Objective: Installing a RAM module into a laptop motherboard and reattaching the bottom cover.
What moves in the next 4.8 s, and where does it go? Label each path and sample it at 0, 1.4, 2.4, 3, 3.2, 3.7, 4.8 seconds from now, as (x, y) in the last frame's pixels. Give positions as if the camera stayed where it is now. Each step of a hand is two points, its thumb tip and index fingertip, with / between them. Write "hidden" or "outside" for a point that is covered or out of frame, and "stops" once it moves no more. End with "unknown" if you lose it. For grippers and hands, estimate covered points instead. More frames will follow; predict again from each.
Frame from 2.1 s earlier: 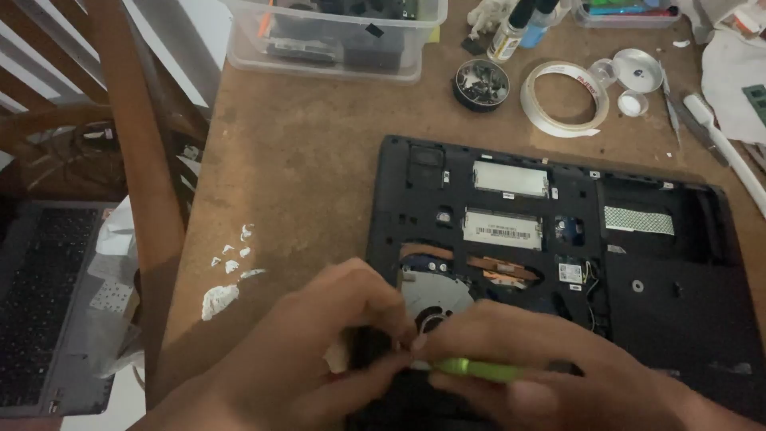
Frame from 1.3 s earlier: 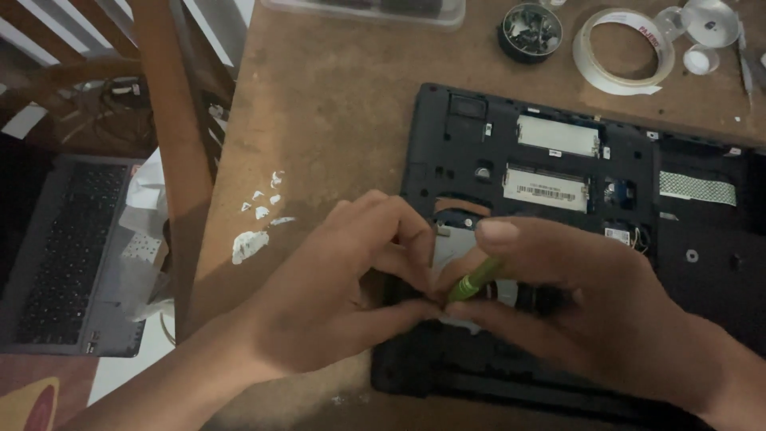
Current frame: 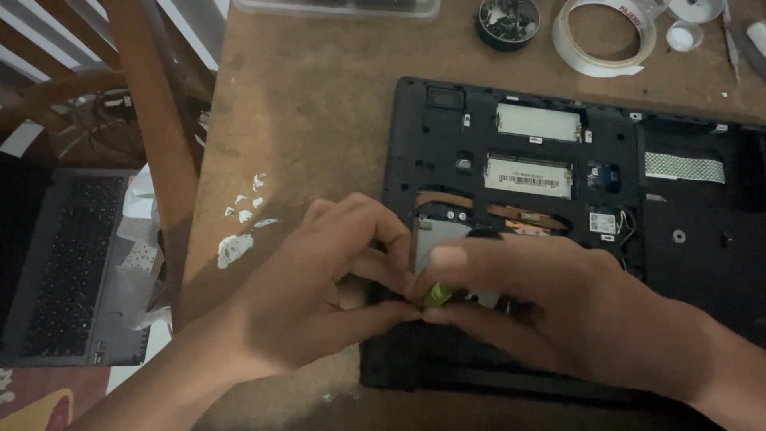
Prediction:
green precision screwdriver: (444, 291) (451, 305) hidden hidden (472, 354) (468, 346) (453, 331)
left hand: (408, 316)/(394, 275) (404, 337)/(412, 294) (389, 331)/(403, 297) (386, 321)/(400, 302) (388, 328)/(402, 305) (398, 328)/(413, 305) (394, 331)/(404, 304)
right hand: (459, 328)/(438, 243) (467, 300)/(416, 261) unknown

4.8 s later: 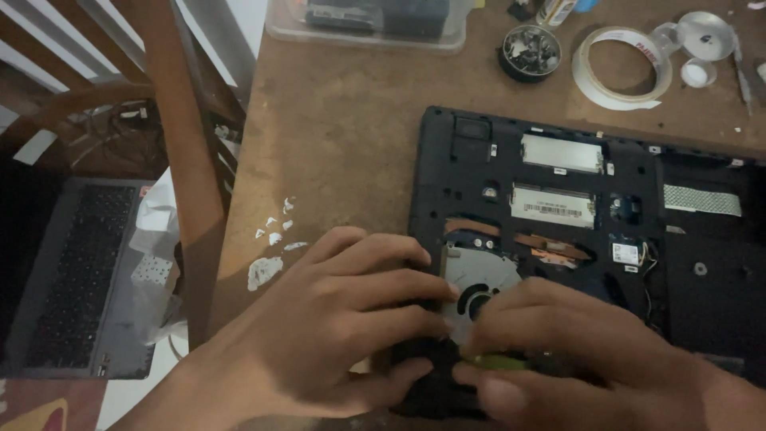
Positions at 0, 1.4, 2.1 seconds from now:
green precision screwdriver: (498, 363) hidden (471, 344)
right hand: outside/(477, 370) outside/(482, 366) (502, 405)/(478, 377)

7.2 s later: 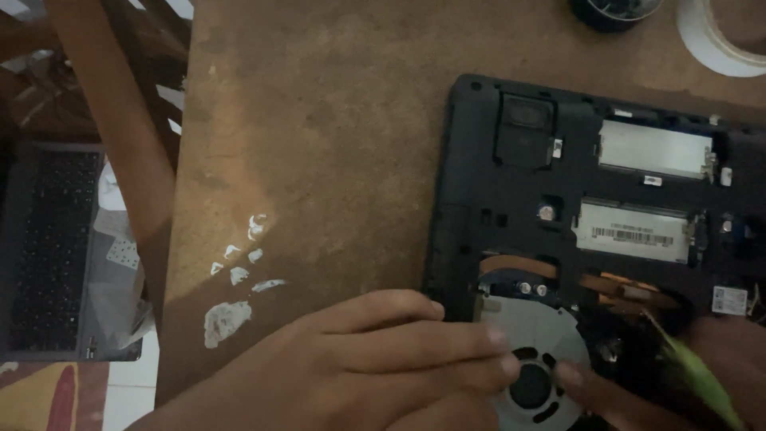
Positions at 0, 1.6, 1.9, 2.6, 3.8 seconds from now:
green precision screwdriver: (700, 377) hidden hidden hidden (606, 357)
left hand: outside/(508, 390) outside/(499, 364) outside/(497, 358) (464, 390)/(496, 319) (451, 405)/(506, 320)

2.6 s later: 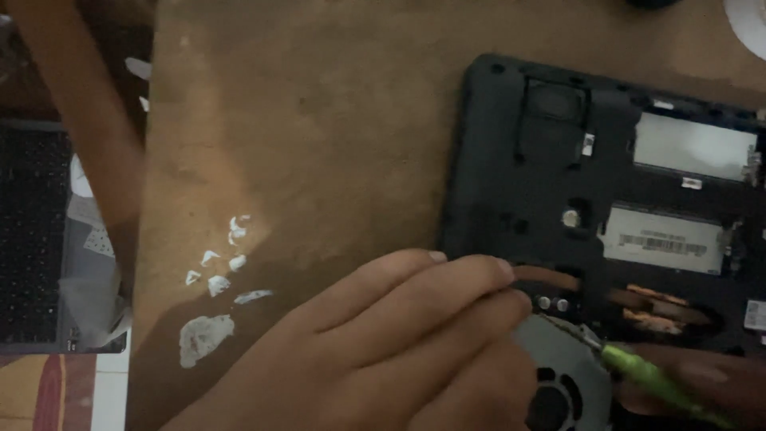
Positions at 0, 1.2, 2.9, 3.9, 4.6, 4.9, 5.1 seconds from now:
green precision screwdriver: hidden (623, 361) outside outside outside hidden hidden
left hand: (499, 420)/(531, 335) outside/(542, 336) outside outside outside/(553, 417) outside/(546, 421) outside/(543, 420)

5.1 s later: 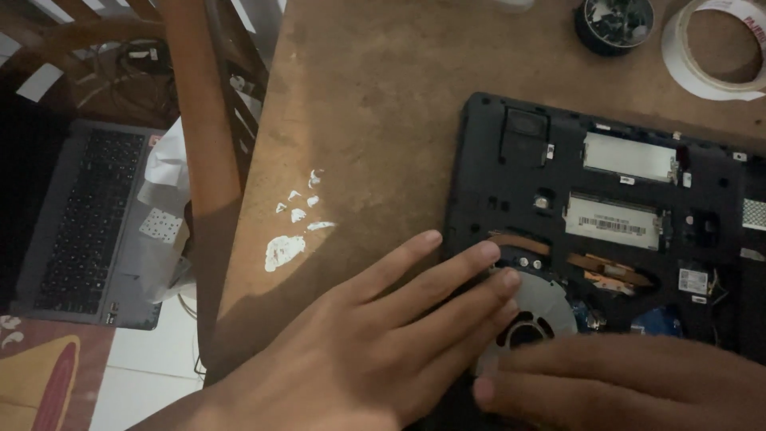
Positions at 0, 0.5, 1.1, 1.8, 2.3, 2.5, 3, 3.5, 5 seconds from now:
green precision screwdriver: hidden hidden (530, 412) hidden hidden hidden (515, 391) hidden outside
left hand: (479, 401)/(515, 306) outside/(518, 307) outside/(517, 309) outside/(521, 307) outside/(522, 307) outside/(519, 311) outside/(521, 309) outside/(514, 306) outside
right hand: outside/(473, 384) outside/(485, 392) outside/(483, 397) outside/(483, 404) outside/(524, 422) outside (500, 412)/(529, 410) outside outside

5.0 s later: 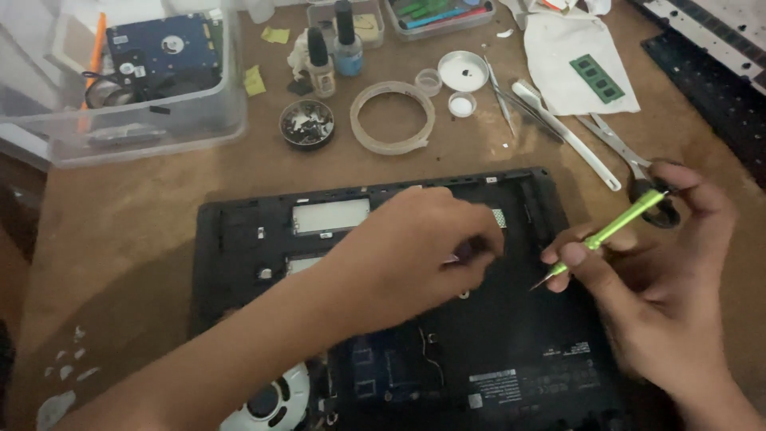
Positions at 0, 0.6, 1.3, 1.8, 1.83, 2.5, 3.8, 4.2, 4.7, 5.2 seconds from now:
green precision screwdriver: (608, 232) (589, 122) (536, 132) (497, 98) (498, 98) (657, 35) (413, 164) (431, 182) (401, 174) (396, 173)
green RAM module: (596, 79) (596, 79) (596, 79) (596, 79) (596, 79) (591, 70) (358, 313) (352, 296) (329, 249) (323, 245)
left hand: (479, 258)/(487, 262) (228, 211)/(246, 205) (333, 195)/(346, 176) (438, 132)/(445, 118) (440, 133)/(447, 116) (269, 195)/(257, 180) (236, 363)/(272, 257) (227, 309)/(241, 295) (253, 292)/(283, 237) (263, 246)/(272, 237)
right hand: (570, 254)/(651, 180) (610, 185)/(561, 197) (519, 201)/(504, 187) (482, 149)/(473, 139) (483, 149)/(474, 138) (583, 82)/(607, 84) (392, 249)/(386, 258) (412, 242)/(394, 235) (370, 240)/(362, 231) (363, 238)/(355, 221)

